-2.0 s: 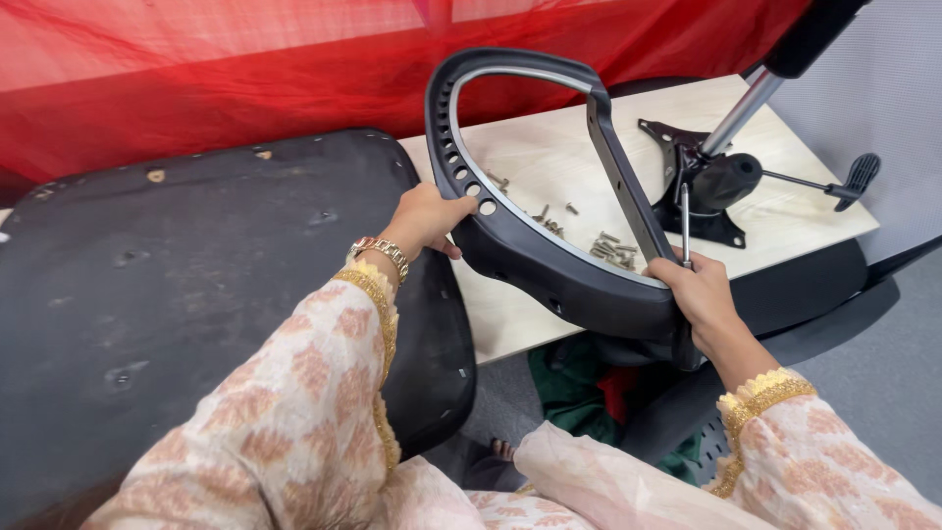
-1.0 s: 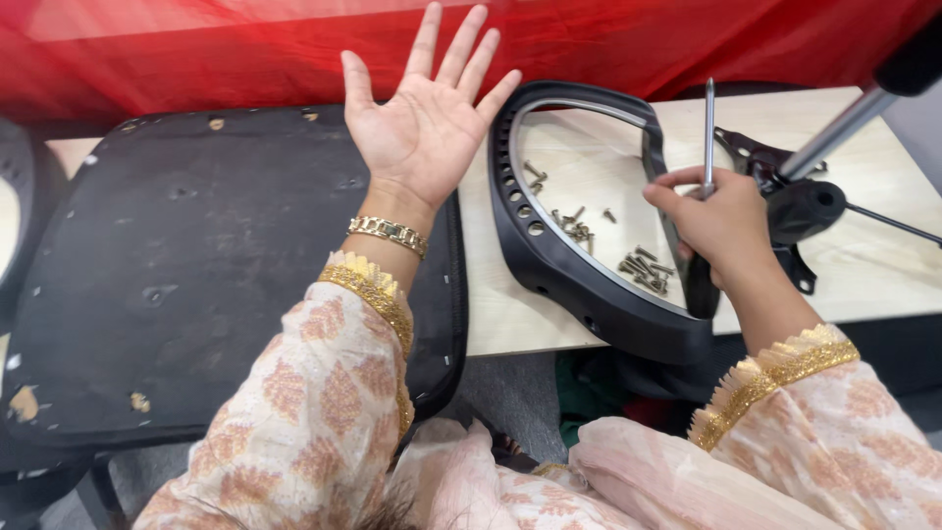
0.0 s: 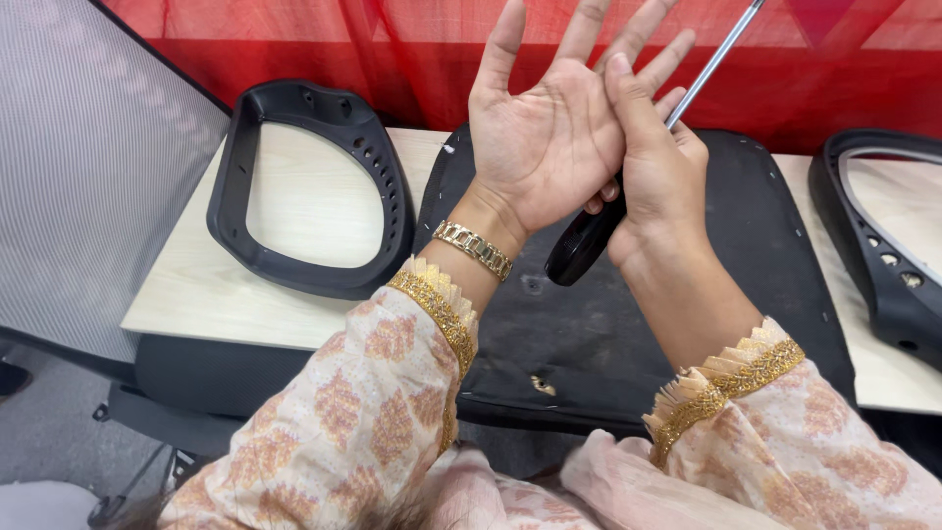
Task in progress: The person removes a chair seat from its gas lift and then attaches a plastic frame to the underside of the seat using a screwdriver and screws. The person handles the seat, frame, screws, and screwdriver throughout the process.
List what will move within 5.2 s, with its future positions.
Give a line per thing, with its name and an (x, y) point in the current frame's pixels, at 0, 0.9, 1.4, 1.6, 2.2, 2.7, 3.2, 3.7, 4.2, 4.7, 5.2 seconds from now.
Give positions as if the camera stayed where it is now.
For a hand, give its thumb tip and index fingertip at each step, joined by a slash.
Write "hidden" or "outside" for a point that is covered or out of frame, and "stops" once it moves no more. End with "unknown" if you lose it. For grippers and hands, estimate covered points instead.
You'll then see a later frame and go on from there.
black loop armrest frame with lattice bar: (312, 191) (322, 173) (300, 166) (266, 153) (69, 208) (136, 261) (353, 245) (509, 295) (507, 404) (505, 361) (528, 316)
black-handled screwdriver: (640, 162) (616, 289) (611, 285) (589, 279) (483, 321) (397, 409) (480, 349) (587, 284) (510, 367) (594, 357) (611, 282)
left hand: (504, 6)/outside (425, 254)/(380, 249) (393, 231)/(354, 246) (338, 170)/(302, 194) outside outside (87, 364)/(133, 371) (355, 381)/(337, 379) (392, 394)/(408, 310) (422, 347)/(424, 311) (465, 325)/(455, 270)
right hand: (617, 65)/(616, 121) (595, 283)/(610, 247) (593, 282)/(603, 251) (561, 281)/(571, 260) (443, 320)/(445, 319) (391, 319)/(369, 369) (466, 274)/(477, 278) (506, 322)/(562, 271) (503, 447)/(507, 376) (577, 391)/(580, 334) (591, 328)/(605, 278)

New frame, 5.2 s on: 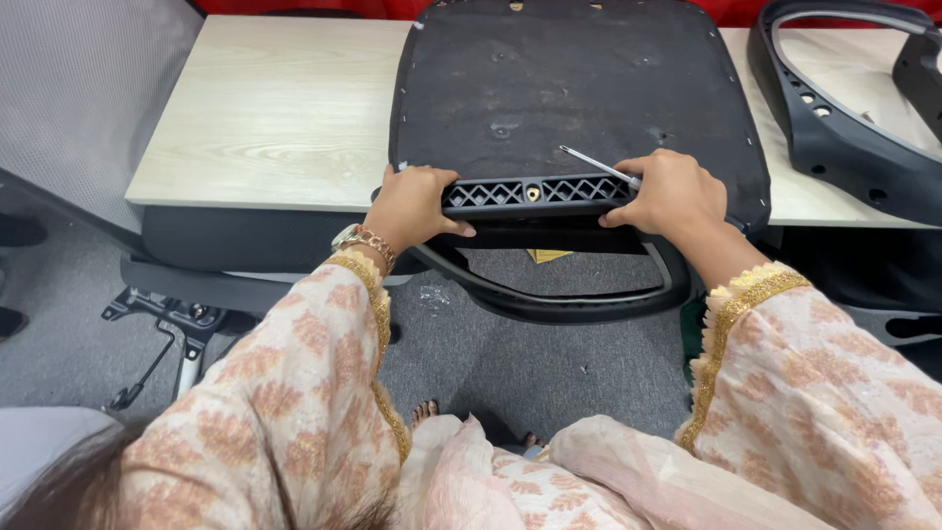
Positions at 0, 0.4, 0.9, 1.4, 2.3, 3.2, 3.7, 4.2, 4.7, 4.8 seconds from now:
black loop armrest frame with lattice bar: (537, 228) (537, 232) (536, 234) (542, 242) (537, 238) (537, 242) (531, 235) (523, 239) (551, 259) (557, 262)
black-handled screwdriver: (630, 180) (632, 199) (632, 212) (637, 207) (629, 223) (637, 217) (655, 213) (640, 240) (666, 256) (673, 260)
left hand: (473, 238)/(456, 181) (472, 243)/(460, 181) (427, 222)/(380, 176) (434, 231)/(406, 210) (417, 239)/(403, 212) (446, 196)/(408, 154) (498, 270)/(489, 187) (493, 270)/(484, 192) (432, 160)/(400, 173) (437, 167)/(413, 183)
right hand: (609, 232)/(622, 177) (594, 235)/(618, 185) (594, 234)/(623, 187) (602, 237)/(629, 188) (595, 242)/(626, 188) (600, 245)/(627, 196) (611, 242)/(641, 191) (601, 252)/(644, 190) (620, 264)/(656, 204) (626, 268)/(662, 208)

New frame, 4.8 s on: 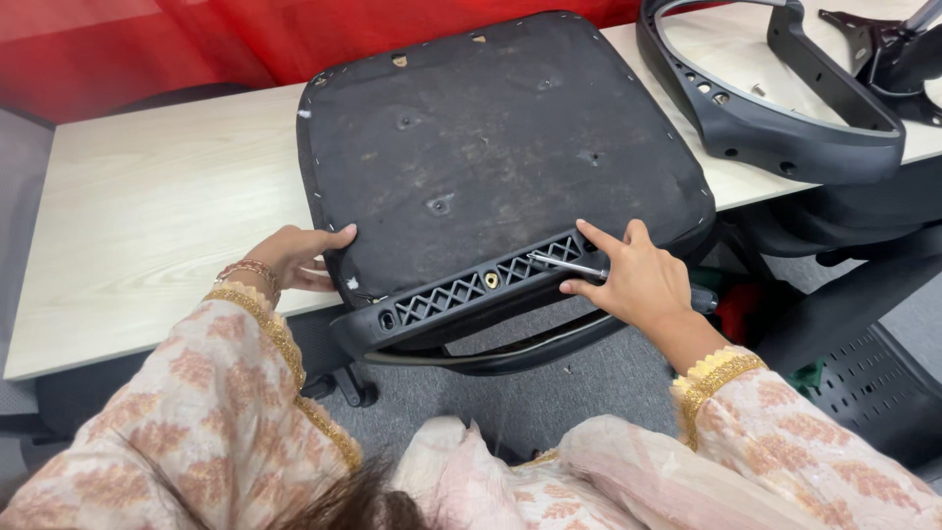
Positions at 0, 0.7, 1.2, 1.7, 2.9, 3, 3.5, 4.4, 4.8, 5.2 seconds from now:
black loop armrest frame with lattice bar: (496, 300) (495, 293) (484, 278) (491, 307) (485, 284) (485, 283) (478, 284) (478, 288) (473, 285) (466, 280)
black-handled screwdriver: (603, 274) (589, 250) (587, 239) (611, 290) (607, 252) (607, 250) (604, 252) (604, 253) (599, 247) (603, 238)
left hand: (356, 231)/(340, 248) (342, 252)/(324, 276) (372, 340)/(326, 290) (358, 365)/(327, 316) (352, 337)/(323, 298) (351, 337)/(321, 298) (340, 336)/(311, 295) (348, 345)/(316, 281) (470, 303)/(451, 237) (461, 292)/(441, 237)
right hand: (561, 292)/(581, 225) (556, 277)/(568, 208) (551, 263)/(591, 200) (561, 299)/(606, 248) (560, 262)/(605, 222) (560, 260)/(605, 221) (554, 262)/(598, 224) (553, 265)/(595, 226) (550, 263)/(589, 226) (559, 266)/(590, 218)

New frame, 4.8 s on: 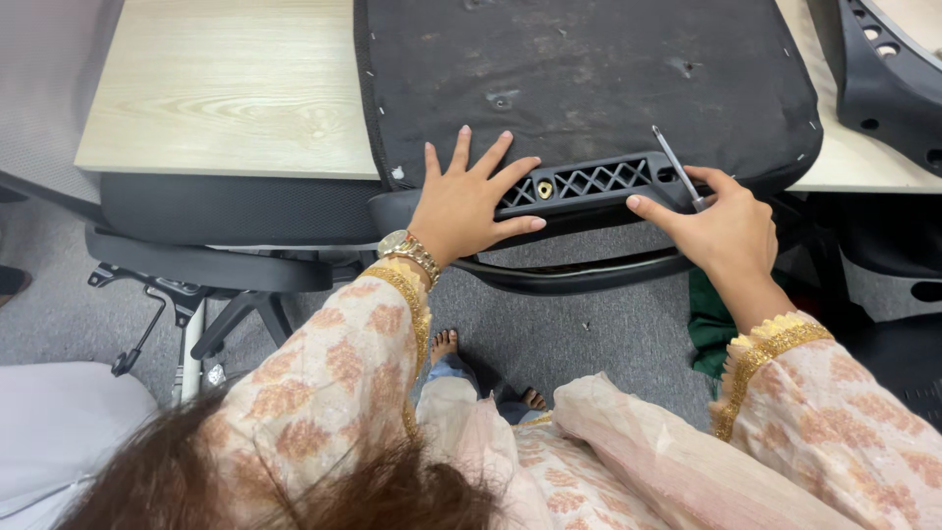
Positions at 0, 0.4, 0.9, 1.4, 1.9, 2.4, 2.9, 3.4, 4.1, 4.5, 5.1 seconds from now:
black-handled screwdriver: (698, 200) (706, 192) (712, 206) (700, 211) (619, 199) (624, 189) (618, 170) (629, 170) (731, 207) (719, 202) (715, 202)
left hand: (542, 233)/(536, 159) (535, 220)/(526, 158) (530, 221)/(523, 160) (527, 223)/(520, 162) (535, 227)/(526, 167) (545, 226)/(539, 152) (547, 216)/(536, 152) stops
right hand: (638, 207)/(690, 177) (647, 213)/(694, 166) (647, 224)/(691, 172) (637, 226)/(681, 172) (577, 221)/(604, 141) (582, 223)/(595, 151) (585, 212)/(592, 149) (592, 213)/(600, 151) (661, 214)/(709, 163) (654, 221)/(694, 168) (653, 213)/(691, 160)

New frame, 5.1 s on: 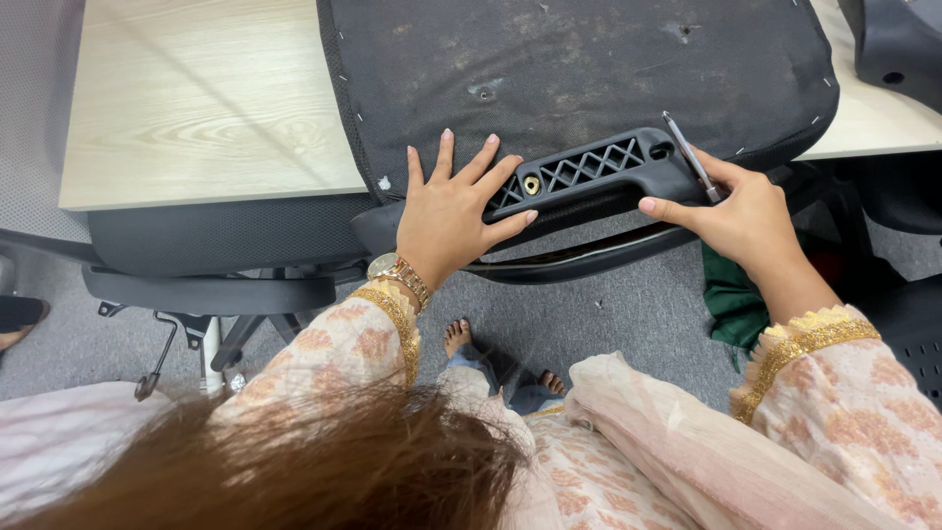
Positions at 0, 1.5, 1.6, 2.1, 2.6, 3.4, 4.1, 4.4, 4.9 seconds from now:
black loop armrest frame with lattice bar: (539, 208) (547, 207) (548, 207) (548, 215) (544, 215) (546, 210) (557, 208) (561, 203) (539, 209)
black-handled screwdriver: (712, 193) (609, 173) (609, 176) (585, 179) (588, 175) (594, 172) (595, 168) (690, 150) (720, 159)
left hand: (533, 221)/(515, 157) (540, 216)/(523, 153) (541, 218)/(524, 156) (475, 260)/(460, 156) (411, 259)/(398, 178) (420, 260)/(407, 182) (494, 231)/(481, 166) (494, 224)/(484, 166) (461, 217)/(461, 202)
right hand: (648, 211)/(683, 151) (564, 218)/(570, 142) (567, 217)/(574, 144) (552, 234)/(549, 166) (554, 223)/(552, 159) (561, 220)/(556, 157) (563, 218)/(559, 152) (624, 165)/(657, 112) (653, 176)/(679, 138)

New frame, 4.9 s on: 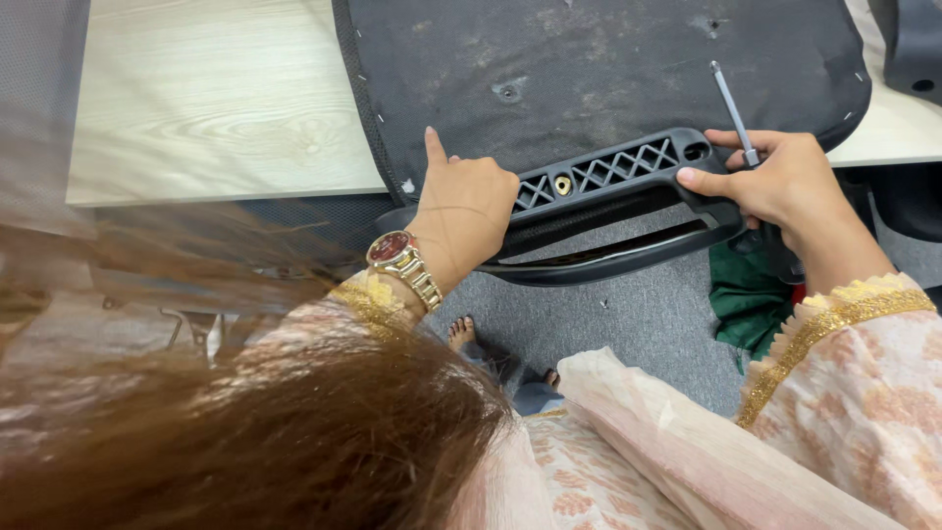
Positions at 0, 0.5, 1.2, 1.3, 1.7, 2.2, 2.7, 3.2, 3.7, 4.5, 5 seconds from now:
black loop armrest frame with lattice bar: (568, 208) (556, 193) (546, 188) (544, 188) (544, 194) (523, 209) (540, 210) (612, 184) (540, 200) stops
black-handled screwdriver: (754, 162) (726, 142) (710, 140) (708, 140) (706, 145) (661, 68) (629, 83) stops
left hand: (490, 213)/(490, 199) (468, 217)/(459, 178) (465, 212)/(451, 175) (466, 212)/(452, 174) (465, 212)/(454, 174) (463, 207)/(451, 177) (472, 183)/(476, 142) (488, 226)/(534, 126) (525, 245)/(480, 126) (690, 207)/(660, 98) (856, 45)/(851, 1)
right hand: (683, 178)/(709, 141) (649, 181)/(678, 119) (653, 202)/(662, 116) (652, 203)/(661, 116) (647, 206)/(658, 114) (664, 92)/(638, 48) (601, 182)/(599, 111) (599, 235)/(602, 130) (578, 247)/(585, 123) (718, 199)/(808, 86) outside

